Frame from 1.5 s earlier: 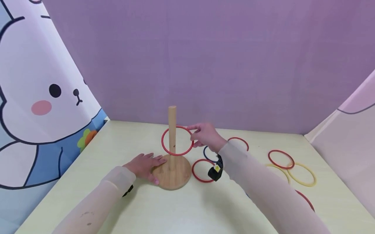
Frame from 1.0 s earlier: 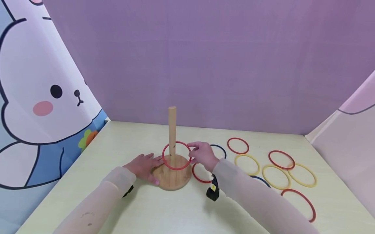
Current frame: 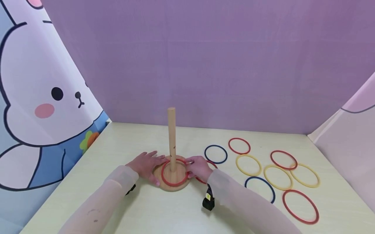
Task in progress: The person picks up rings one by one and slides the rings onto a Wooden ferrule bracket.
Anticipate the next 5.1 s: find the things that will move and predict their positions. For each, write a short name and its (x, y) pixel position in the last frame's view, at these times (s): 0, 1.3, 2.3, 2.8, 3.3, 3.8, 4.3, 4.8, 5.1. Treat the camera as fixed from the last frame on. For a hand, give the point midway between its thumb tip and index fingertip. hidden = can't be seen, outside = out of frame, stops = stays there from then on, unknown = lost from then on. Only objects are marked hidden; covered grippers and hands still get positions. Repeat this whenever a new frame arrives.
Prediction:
red plastic ring: (206, 172) (206, 172) (207, 173) (207, 171) (210, 163) (210, 154) (210, 139) (208, 120) (204, 112)
right hand: (183, 166) (208, 166) (212, 169) (213, 166) (217, 157) (217, 149) (218, 134) (217, 118) (213, 111)

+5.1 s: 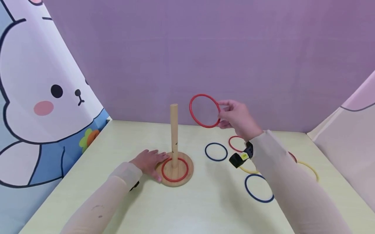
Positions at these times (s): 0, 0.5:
red plastic ring: (205, 110) (190, 109)
right hand: (214, 109) (202, 107)

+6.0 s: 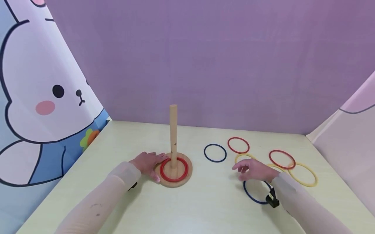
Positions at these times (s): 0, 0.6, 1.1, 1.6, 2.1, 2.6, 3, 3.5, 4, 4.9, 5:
blue plastic ring: (258, 190) (258, 189) (258, 190) (259, 191) (254, 192) (238, 190) (227, 182) (220, 164) (217, 141) (199, 108) (196, 108)
right hand: (234, 175) (246, 183) (244, 183) (245, 184) (242, 183) (236, 179) (230, 173) (225, 157) (224, 135) (209, 106) (206, 106)

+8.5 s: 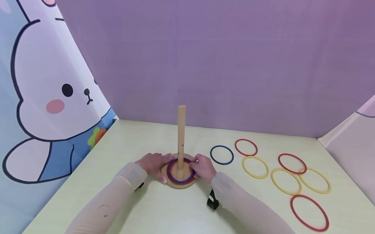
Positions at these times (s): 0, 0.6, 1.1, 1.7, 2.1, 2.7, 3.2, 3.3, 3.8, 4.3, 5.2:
red plastic ring: (309, 213) (309, 213) (309, 213) (309, 213) (309, 213) (310, 213) (309, 212) (310, 212) (311, 213) (308, 216) (271, 209)
right hand: (189, 164) (196, 162) (221, 163) (255, 182) (277, 193) (294, 200) (293, 201) (293, 201) (294, 202) (294, 204) (273, 200)

